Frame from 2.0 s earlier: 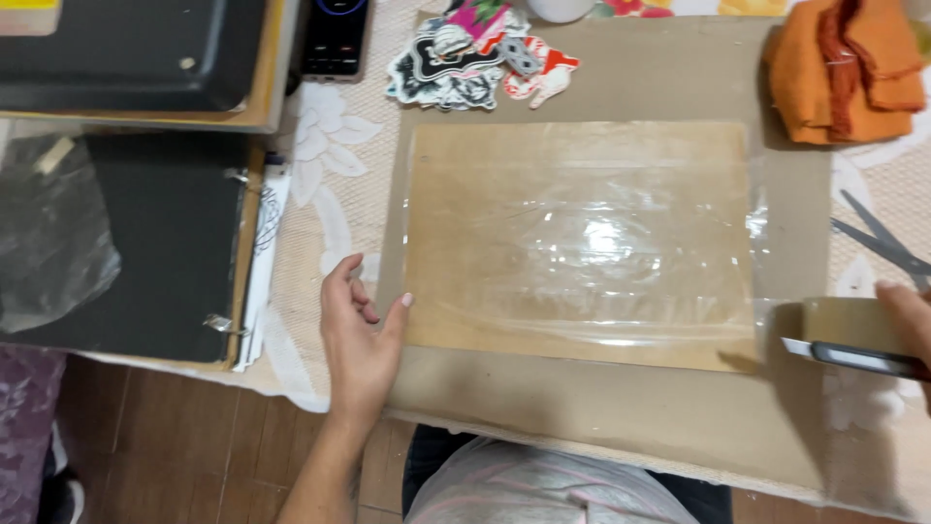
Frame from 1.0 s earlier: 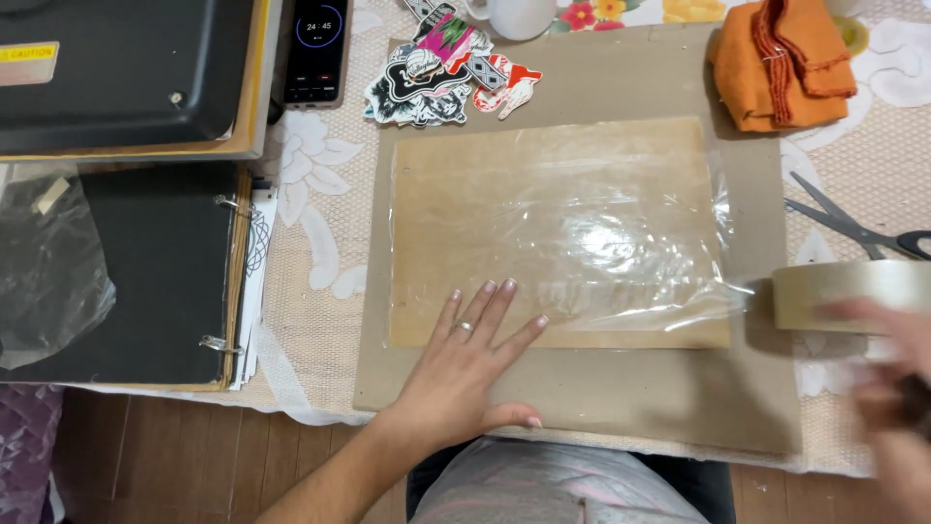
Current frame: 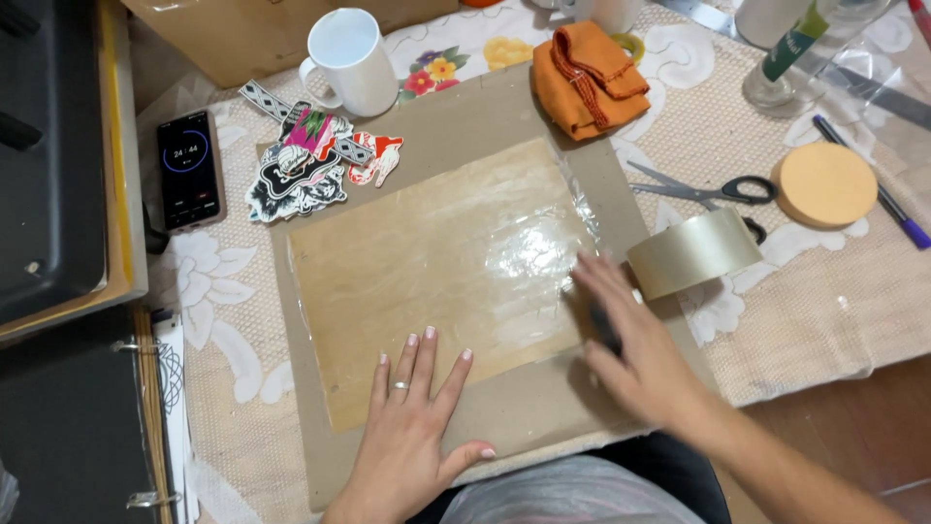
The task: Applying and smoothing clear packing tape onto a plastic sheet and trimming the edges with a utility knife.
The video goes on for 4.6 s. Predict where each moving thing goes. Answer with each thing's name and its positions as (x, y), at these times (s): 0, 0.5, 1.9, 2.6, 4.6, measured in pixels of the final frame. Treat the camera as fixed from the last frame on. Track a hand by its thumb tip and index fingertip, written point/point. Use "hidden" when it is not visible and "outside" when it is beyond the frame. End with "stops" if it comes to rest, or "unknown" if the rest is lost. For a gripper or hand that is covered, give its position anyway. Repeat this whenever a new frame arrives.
roll of clear packing tape: (694, 252) (702, 251) (806, 245) (655, 258) (720, 287)
black and red utility knife: (607, 329) (675, 337) outside (771, 203) (754, 288)
left hand: (498, 443)/(466, 352) (674, 245)/(701, 199) (638, 162)/(666, 170) (556, 265)/(565, 255) (316, 427)/(312, 425)
right hand: (580, 337)/(580, 272) (687, 391)/(683, 342) (835, 239)/(863, 192) (678, 246)/(710, 202) (769, 276)/(736, 245)

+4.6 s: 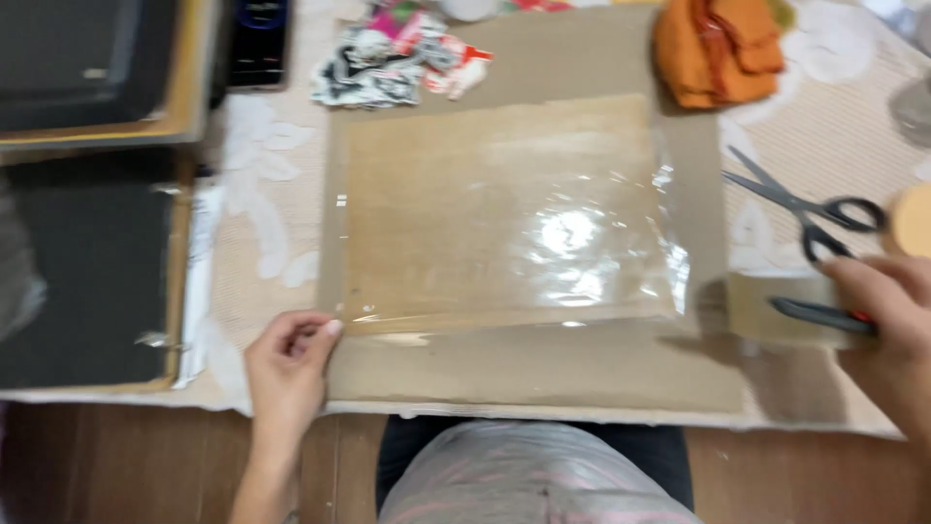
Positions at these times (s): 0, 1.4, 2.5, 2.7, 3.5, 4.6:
roll of clear packing tape: (793, 304) (784, 285) (784, 285) (784, 285) (804, 282) (806, 280)
black and red utility knife: (829, 316) (663, 374) (688, 300) (752, 372) (745, 346) (754, 351)
left hand: (335, 324)/(331, 320) (416, 358)/(382, 287) (440, 385)/(396, 283) (476, 308)/(448, 244) (760, 297)/(784, 288) (781, 288)/(798, 281)
right hand: (850, 308)/(829, 266) (627, 365)/(586, 300) (648, 334)/(653, 252) (702, 387)/(708, 321) (751, 414)/(731, 343) (740, 403)/(733, 345)

